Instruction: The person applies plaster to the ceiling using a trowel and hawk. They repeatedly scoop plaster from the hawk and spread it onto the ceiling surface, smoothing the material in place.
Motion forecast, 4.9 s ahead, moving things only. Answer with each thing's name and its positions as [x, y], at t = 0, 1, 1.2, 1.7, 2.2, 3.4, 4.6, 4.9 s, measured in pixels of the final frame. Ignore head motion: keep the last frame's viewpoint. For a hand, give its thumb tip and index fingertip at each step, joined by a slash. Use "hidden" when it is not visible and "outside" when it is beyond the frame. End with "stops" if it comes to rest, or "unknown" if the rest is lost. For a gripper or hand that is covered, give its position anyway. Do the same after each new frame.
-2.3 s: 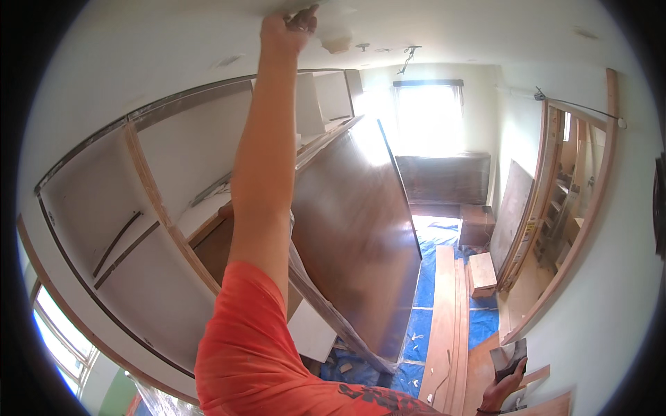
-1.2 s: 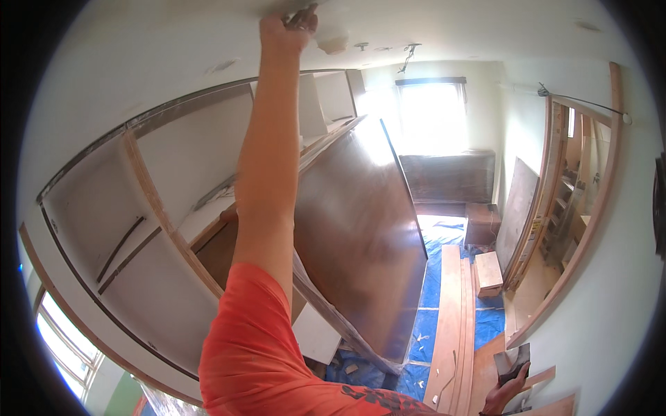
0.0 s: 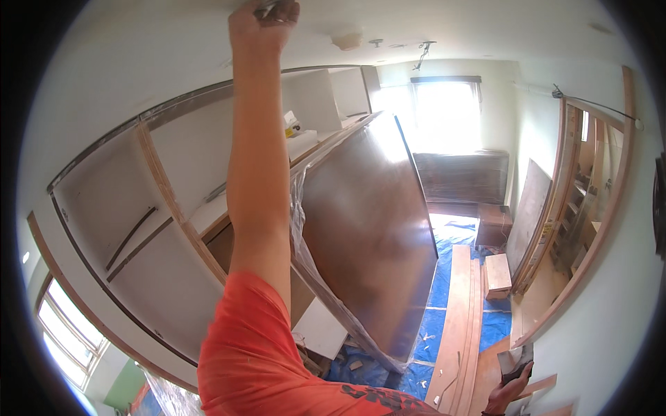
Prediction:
wide plaster-smeared metal scraper: [273, 9] [347, 348] [312, 341] [346, 354] [356, 327] [326, 367] outside outside
metal scraper with plaster blob: [515, 362] [379, 345] [384, 319] [377, 323] [395, 342] [403, 320] [434, 357] [435, 339]
left hand: [260, 3]/outside [335, 365]/[351, 352] [304, 344]/[304, 336] [325, 344]/[326, 340] [348, 347]/[346, 334] [319, 363]/[317, 364] outside outside
right hand: [533, 363]/[529, 355] [394, 332]/[380, 332] [407, 308]/[394, 303] [388, 337]/[396, 310] [407, 330]/[390, 335] [411, 312]/[408, 310] [438, 347]/[436, 349] [437, 333]/[436, 333]

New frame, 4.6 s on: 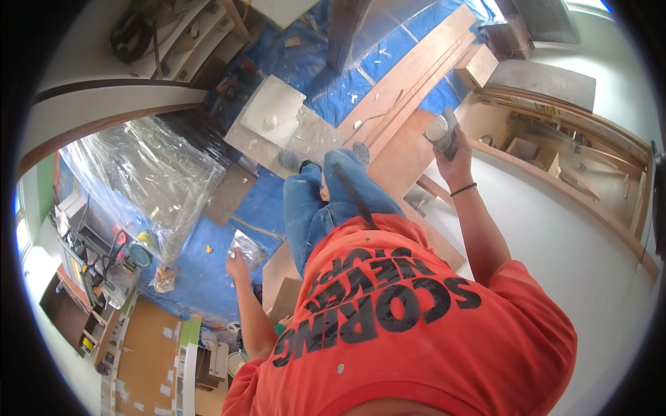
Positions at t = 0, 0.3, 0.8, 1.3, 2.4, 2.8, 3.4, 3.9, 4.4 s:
wide plaster-smeared metal scraper: [247, 251] [198, 215] [255, 205] [276, 197] [308, 178] [292, 192] [300, 143] [304, 125] [300, 127]
metal scraper with plaster blob: [442, 132] [453, 107] [395, 93] [402, 88] [268, 89] [330, 79] [413, 96] [418, 92] [419, 88]
plaster-spattered wooden step stool: [286, 137] [286, 137] [286, 137] [286, 137] [289, 129] [304, 116] [359, 98] [357, 99] [363, 101]
white broken board with plaster: [274, 110] [274, 110] [274, 110] [274, 110] [277, 107] [319, 96] [392, 95] stops
left hand: [235, 247]/[233, 249] [184, 212]/[179, 217] [247, 218]/[244, 220] [278, 204]/[277, 200] [308, 183]/[305, 182] [292, 197]/[289, 193] [296, 143]/[290, 139] [300, 123]/[299, 120] [296, 122]/[293, 122]
right hand: [459, 126]/[451, 123] [465, 104]/[459, 100] [402, 86]/[396, 85] [404, 78]/[398, 79] [258, 92]/[259, 89] [320, 70]/[322, 74] [415, 84]/[410, 88] [423, 84]/[417, 86] [426, 80]/[420, 83]

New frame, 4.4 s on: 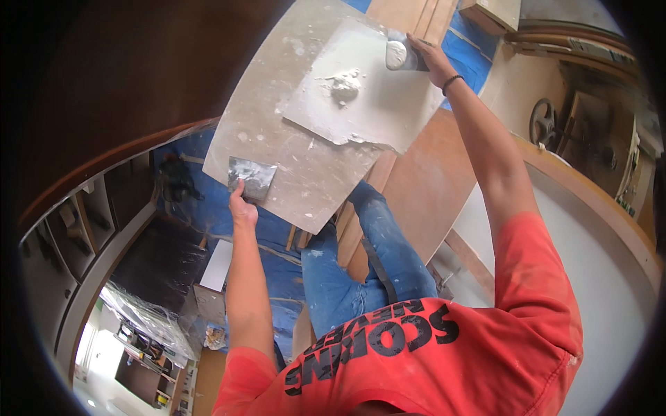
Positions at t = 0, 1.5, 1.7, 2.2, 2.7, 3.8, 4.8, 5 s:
wide plaster-smeared metal scraper: [251, 179] [277, 267] [296, 280] [315, 275] [312, 273] hidden hidden hidden
metal scraper with plaster blob: [402, 53] [409, 134] [397, 111] [389, 78] [386, 78] [523, 41] hidden hidden
white broken board with plaster: [359, 85] [352, 79] [352, 79] [346, 68] [353, 51] stops
left hand: [240, 178]/[242, 174] [265, 263]/[272, 257] [282, 282]/[287, 276] [306, 280]/[304, 281] [304, 281]/[315, 290] unknown
right hand: [407, 34]/[402, 43] [430, 127]/[414, 118] [417, 101]/[403, 98] [410, 71]/[401, 72] [409, 72]/[399, 77] [560, 40]/[528, 15] unknown

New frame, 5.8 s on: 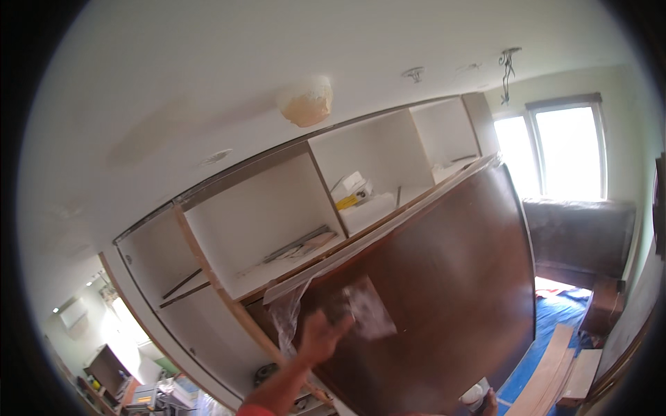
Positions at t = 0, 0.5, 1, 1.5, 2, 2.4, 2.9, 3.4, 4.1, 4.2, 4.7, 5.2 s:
wide plaster-smeared metal scraper: [364, 309] [303, 54] [319, 36] [316, 31] [301, 26] [339, 44] [316, 36] [322, 27] [308, 19] [310, 24] [318, 46] [314, 51]
metal scraper with plaster blob: [476, 395] [486, 393] [483, 402] [490, 402] [491, 404] [491, 404] [498, 407] [503, 406] [505, 408] [506, 408] stops
left hand: [347, 321]/[348, 311] [304, 69]/[293, 59] [315, 46]/[306, 32] [321, 37]/[305, 26] [320, 40]/[289, 25] [333, 48]/[317, 35] [302, 57]/[286, 44] [291, 54]/[298, 37] [304, 33]/[299, 13] [315, 40]/[310, 25] [287, 67]/[288, 47] [286, 69]/[295, 55]
right hand: [493, 390]/[483, 385] [493, 394]/[505, 381] [497, 402]/[498, 393] [508, 399]/[501, 393] [508, 400]/[501, 393] [508, 402]/[503, 394] [515, 406]/[508, 398] [518, 406]/[513, 398] [520, 408]/[514, 400] [521, 408]/[515, 400] [528, 413]/[520, 406] [523, 414]/[519, 405]

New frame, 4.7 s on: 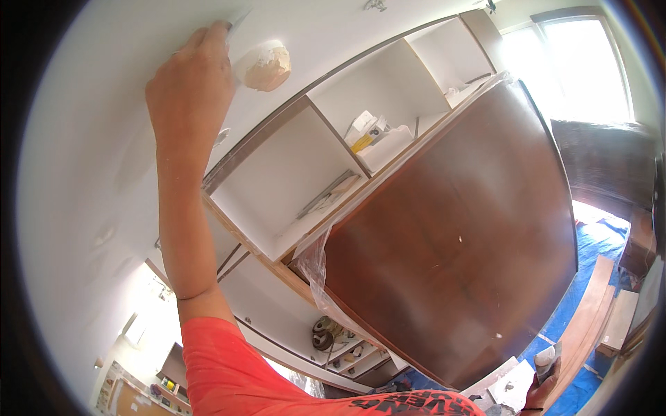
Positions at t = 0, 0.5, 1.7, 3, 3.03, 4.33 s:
wide plaster-smeared metal scraper: [237, 21] [244, 23] [199, 56] [200, 41] [202, 44] [206, 49]
metal scraper with plaster blob: [546, 360] [545, 356] [572, 376] [566, 377] [567, 377] [567, 392]
left hand: [217, 51]/[213, 35] [225, 49]/[230, 34] [196, 73]/[191, 64] [189, 58]/[182, 53] [194, 59]/[187, 53] [207, 52]/[200, 52]
right hand: [561, 362]/[555, 352] [558, 362]/[555, 349] [565, 375]/[576, 362] [561, 383]/[575, 365] [561, 384]/[576, 367] [561, 398]/[574, 390]

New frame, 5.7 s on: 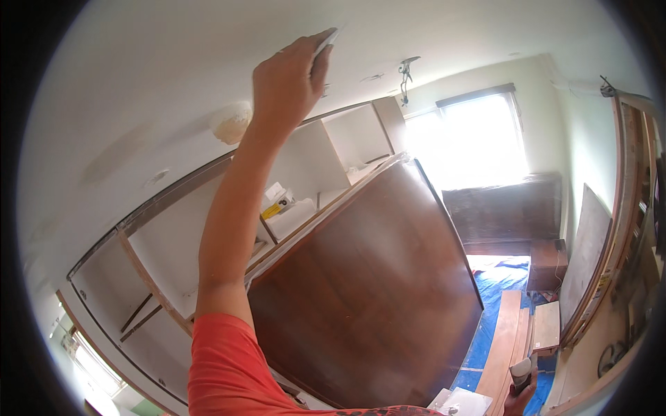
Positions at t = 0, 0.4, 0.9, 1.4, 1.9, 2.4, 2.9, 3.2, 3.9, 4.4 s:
wide plaster-smeared metal scraper: [328, 40] [360, 23] [375, 21] [381, 21] [421, 174] [412, 399] outside outside [445, 415] outside
metal scraper with plaster blob: [521, 372] [524, 385] [522, 382] [526, 390] [525, 409] outside outside outside outside outside
left hand: [325, 50]/[325, 37] [350, 37]/[359, 23] [363, 30]/[369, 12] [366, 23]/[370, 12] [418, 181]/[411, 166] [415, 395]/[412, 392] outside/[422, 415] outside/[428, 415] [444, 413]/[444, 410] outside
right hand: [534, 375]/[528, 369] [535, 384]/[532, 378] [536, 383]/[531, 379] [539, 390]/[535, 384] [539, 407]/[539, 400] outside outside outside outside outside

